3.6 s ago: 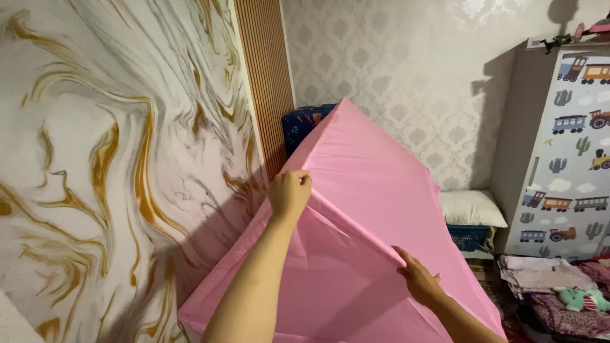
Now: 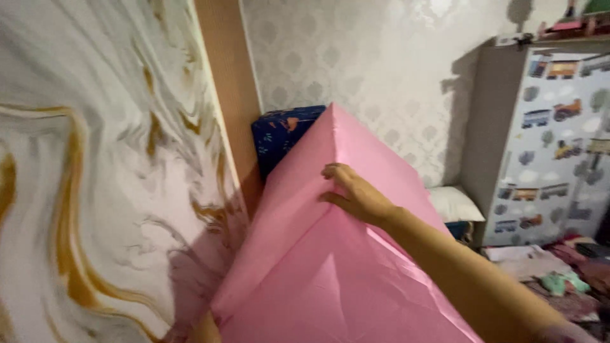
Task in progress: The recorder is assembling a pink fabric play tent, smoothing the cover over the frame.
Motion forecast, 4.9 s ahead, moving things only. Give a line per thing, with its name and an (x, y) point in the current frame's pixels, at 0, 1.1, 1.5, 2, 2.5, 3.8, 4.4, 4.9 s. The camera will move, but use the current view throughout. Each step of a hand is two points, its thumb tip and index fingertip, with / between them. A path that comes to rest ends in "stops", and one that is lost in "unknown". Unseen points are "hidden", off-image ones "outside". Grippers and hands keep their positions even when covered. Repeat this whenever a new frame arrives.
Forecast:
pink fabric play tent: (338, 243) (343, 258) (342, 261) (287, 217) stops
left hand: (219, 331)/(203, 308) (346, 207)/(337, 176) (353, 224)/(339, 187) (352, 239)/(345, 204) (384, 272)/(387, 252) (454, 270)/(448, 252) (427, 228)/(418, 214) (404, 189)/(395, 178)
right hand: (323, 200)/(323, 173) (371, 215)/(367, 181) (381, 224)/(372, 189) (392, 233)/(381, 204) (455, 252)/(451, 242) (545, 260)/(532, 252) (494, 213)/(481, 203) (447, 170)/(439, 164)

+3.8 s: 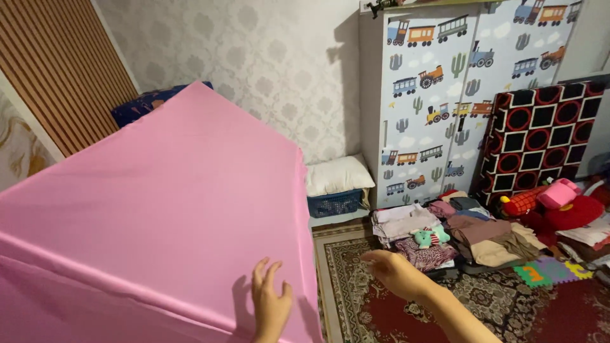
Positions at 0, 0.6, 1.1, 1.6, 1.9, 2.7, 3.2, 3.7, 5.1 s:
pink fabric play tent: (172, 229) (172, 229) (172, 229) (172, 229) (172, 229) (172, 229) (138, 220) (140, 231) (132, 260)
left hand: (284, 285)/(280, 265) (265, 238)/(255, 222) (268, 185)/(257, 174) (237, 181)/(223, 175) (207, 189)/(194, 178) (177, 175)/(161, 165) (192, 156)/(177, 149) (196, 162)/(182, 156) (197, 168)/(185, 164)
right hand: (369, 268)/(363, 259) (342, 211)/(333, 200) (324, 157)/(319, 149) (287, 129)/(280, 123) (254, 126)/(249, 122) (206, 112)/(201, 101) (175, 120)/(170, 107) (166, 123)/(159, 115) (156, 132)/(141, 122)

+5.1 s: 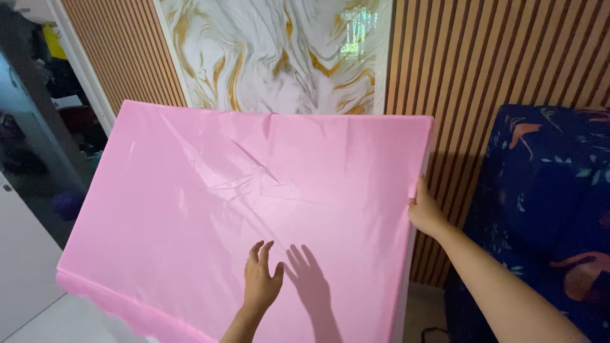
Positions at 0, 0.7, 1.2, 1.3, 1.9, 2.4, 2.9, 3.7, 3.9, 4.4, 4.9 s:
pink fabric play tent: (257, 229) (248, 229) (246, 229) (245, 228) (245, 231) (247, 228) (250, 224) (255, 228) (256, 228) (272, 239) (283, 238)
left hand: (281, 264)/(271, 242) (349, 273)/(337, 253) (354, 286)/(346, 270) (350, 285)/(342, 272) (328, 278)/(324, 272) (320, 271)/(316, 266) (318, 267)/(315, 262) (369, 293)/(373, 268) (392, 300)/(391, 270) (465, 327)/(460, 293) outside/(498, 328)
right hand: (411, 199)/(420, 171) (376, 191)/(387, 167) (369, 191)/(376, 164) (367, 192)/(373, 165) (355, 191)/(359, 166) (349, 188)/(351, 163) (337, 171)/(346, 162) (397, 165)/(401, 167) (415, 162)/(419, 164) (477, 166)/(480, 168) (522, 196)/(525, 198)

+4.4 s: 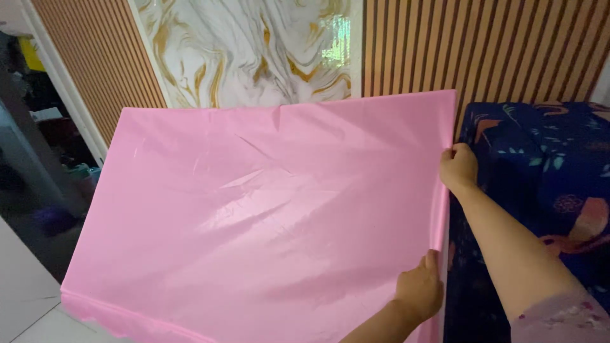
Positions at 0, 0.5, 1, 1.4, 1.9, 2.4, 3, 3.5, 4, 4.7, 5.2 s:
pink fabric play tent: (267, 224) (278, 222) (285, 227) (285, 229) (289, 224) (288, 222) (304, 231) (238, 199) stops
left hand: (437, 283)/(432, 256) (469, 313)/(464, 283) (489, 319)/(482, 284) (493, 296)/(485, 275) (512, 310)/(505, 288) (510, 309)/(499, 283) (400, 278)/(391, 267) (289, 241)/(281, 233) (181, 270)/(179, 252) (92, 283)/(84, 272) (91, 252)/(87, 245)
right hand: (447, 148)/(450, 150) (485, 172)/(488, 174) (496, 187)/(502, 184) (497, 184)/(502, 180) (525, 189)/(526, 187) (518, 196)/(520, 191) (520, 189)/(519, 190) (371, 166)/(365, 156) (261, 194)/(254, 186) (173, 205)/(156, 198) (149, 174)/(142, 167)

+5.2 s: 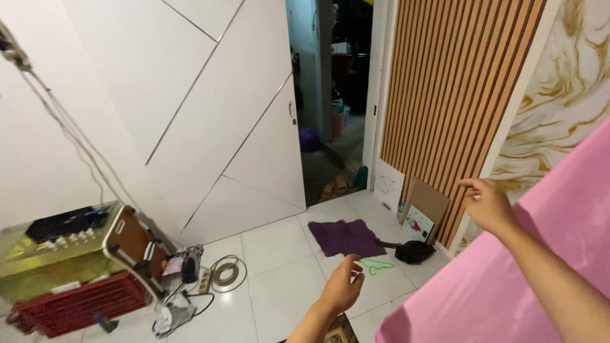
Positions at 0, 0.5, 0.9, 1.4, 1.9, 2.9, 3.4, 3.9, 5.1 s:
pink fabric play tent: (529, 276) (529, 276) (529, 276) (529, 276) (529, 276) (529, 276) (529, 276) outside outside
left hand: (362, 275)/(359, 258) (349, 218)/(350, 209) (347, 199)/(350, 192) (389, 179)/(394, 172) (462, 176)/(470, 170) outside outside outside outside
right hand: (467, 201)/(459, 186) (456, 185)/(451, 173) (452, 188)/(449, 179) (473, 168)/(472, 159) (560, 151)/(569, 131) outside outside outside outside

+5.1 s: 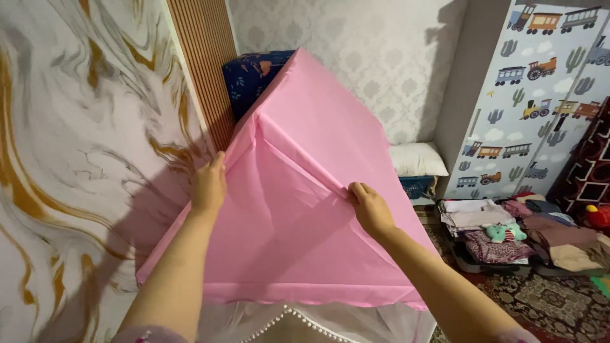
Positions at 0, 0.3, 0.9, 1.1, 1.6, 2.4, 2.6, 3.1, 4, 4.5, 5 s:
pink fabric play tent: (295, 205) (292, 204) (294, 207) (293, 207) (294, 209) (291, 208) (296, 208) (298, 210) (299, 208) (309, 205) (321, 196)
left hand: (223, 165)/(222, 152) (221, 166)/(220, 153) (220, 167)/(222, 153) (221, 166)/(222, 153) (222, 167)/(222, 154) (224, 175)/(216, 152) (236, 169)/(224, 143) (252, 156)/(244, 127) (238, 161)/(227, 140) (267, 119)/(244, 104) (240, 119)/(227, 109)
right hand: (350, 198)/(350, 192) (345, 196)/(348, 191) (345, 198)/(348, 194) (346, 198)/(349, 194) (347, 197)/(349, 194) (344, 196)/(346, 192) (345, 195)/(347, 191) (349, 194)/(350, 191) (367, 210)/(369, 204) (365, 222)/(363, 217) (360, 228)/(357, 227)

